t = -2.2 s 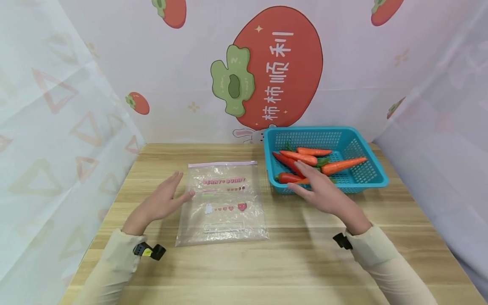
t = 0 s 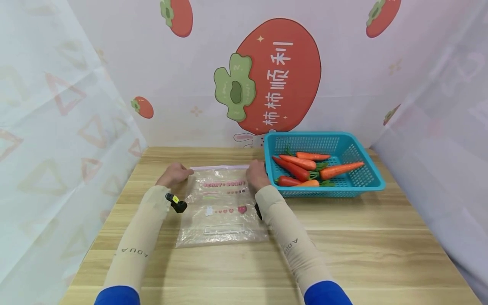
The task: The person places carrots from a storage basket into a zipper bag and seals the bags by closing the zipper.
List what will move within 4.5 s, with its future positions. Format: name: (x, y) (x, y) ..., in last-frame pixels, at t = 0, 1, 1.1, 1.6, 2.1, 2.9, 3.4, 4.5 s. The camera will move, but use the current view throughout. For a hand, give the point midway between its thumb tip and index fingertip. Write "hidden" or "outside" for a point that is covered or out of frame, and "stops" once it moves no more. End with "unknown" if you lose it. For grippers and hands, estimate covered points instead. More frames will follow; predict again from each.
clear zipper bag with pink print: (222, 207) (211, 207) (211, 207) (210, 205) (216, 203) (217, 195) (223, 177) (229, 196)
left hand: (189, 176) (176, 172) (175, 170) (173, 166) (180, 163) (185, 146) (182, 129) (216, 146)
right hand: (251, 175) (242, 169) (241, 168) (242, 165) (247, 161) (258, 163) (263, 153) (239, 185)

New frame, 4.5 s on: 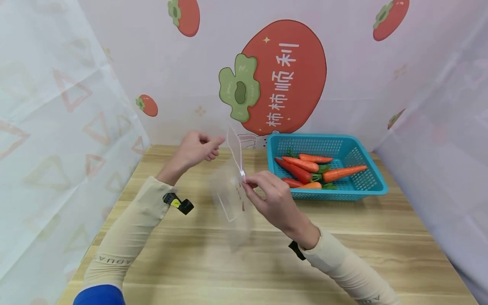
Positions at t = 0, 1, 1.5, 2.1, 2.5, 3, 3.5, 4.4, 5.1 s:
clear zipper bag with pink print: (233, 197) (224, 224) (225, 224) (219, 203) (220, 195) (225, 191) (225, 190) (230, 193) (229, 193)
left hand: (220, 146) (224, 181) (230, 183) (213, 169) (206, 167) (197, 163) (206, 163) (231, 166) (231, 166)
right hand: (242, 186) (245, 185) (251, 181) (260, 181) (264, 180) (275, 180) (277, 181) (308, 174) (318, 181)

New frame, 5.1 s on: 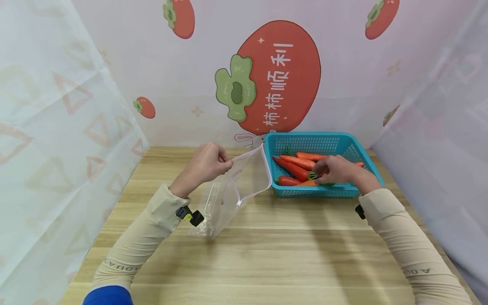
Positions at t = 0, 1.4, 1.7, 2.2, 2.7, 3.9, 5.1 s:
orange carrot with green leaves: (307, 184) (308, 182) (307, 181) (309, 176) (310, 173) (304, 160) (268, 171)
left hand: (228, 165) (229, 166) (230, 166) (232, 167) (235, 167) (238, 169) (239, 169)
right hand: (315, 178) (318, 183) (319, 180) (322, 172) (324, 168) (317, 158) (278, 168)

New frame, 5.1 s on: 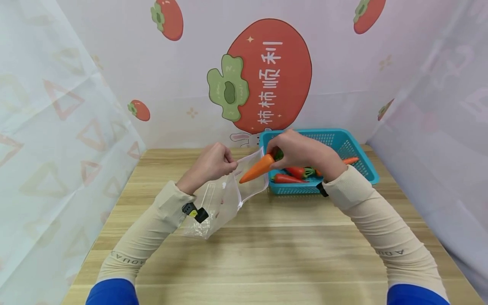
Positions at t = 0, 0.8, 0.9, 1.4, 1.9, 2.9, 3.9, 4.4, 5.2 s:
orange carrot with green leaves: (258, 169) (246, 176) (244, 178) (236, 191) (223, 195) stops
red chili pepper: (296, 172) (296, 172) (296, 172) (296, 172) (296, 172) (296, 172) (296, 172) (280, 168) (278, 165)
left hand: (232, 168) (231, 166) (231, 166) (227, 163) (222, 160) (220, 161) stops
right hand: (270, 165) (255, 172) (253, 174) (245, 178) (264, 166) (299, 171) (303, 176) (301, 177) (300, 172)

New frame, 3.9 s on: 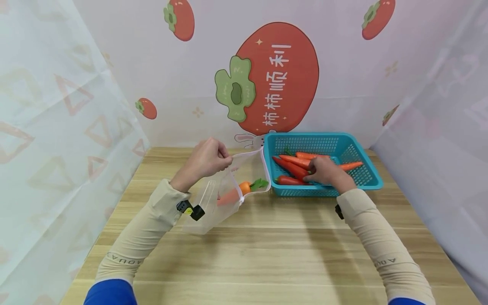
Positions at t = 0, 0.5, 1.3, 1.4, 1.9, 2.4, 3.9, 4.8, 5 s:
red chili pepper: (293, 169) (293, 168) (292, 166) (291, 165) (292, 160) (298, 159) (306, 166) (293, 164) (290, 165)
right hand: (307, 178) (305, 179) (304, 174) (304, 172) (304, 161) (309, 160) (326, 166) (318, 164) (314, 165)

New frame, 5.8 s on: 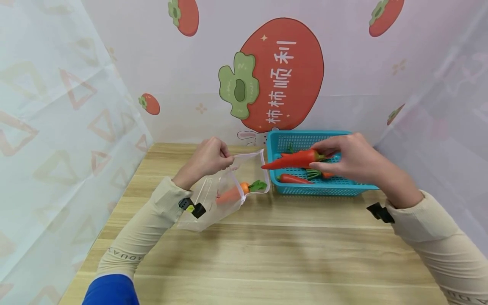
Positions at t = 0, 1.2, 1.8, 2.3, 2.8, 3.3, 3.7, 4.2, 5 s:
red chili pepper: (293, 160) (268, 169) (263, 171) (258, 175) (250, 180) (227, 188) stops
right hand: (312, 162) (285, 169) (279, 170) (272, 174) (264, 177) (276, 170) (290, 168) (311, 170) (320, 182)

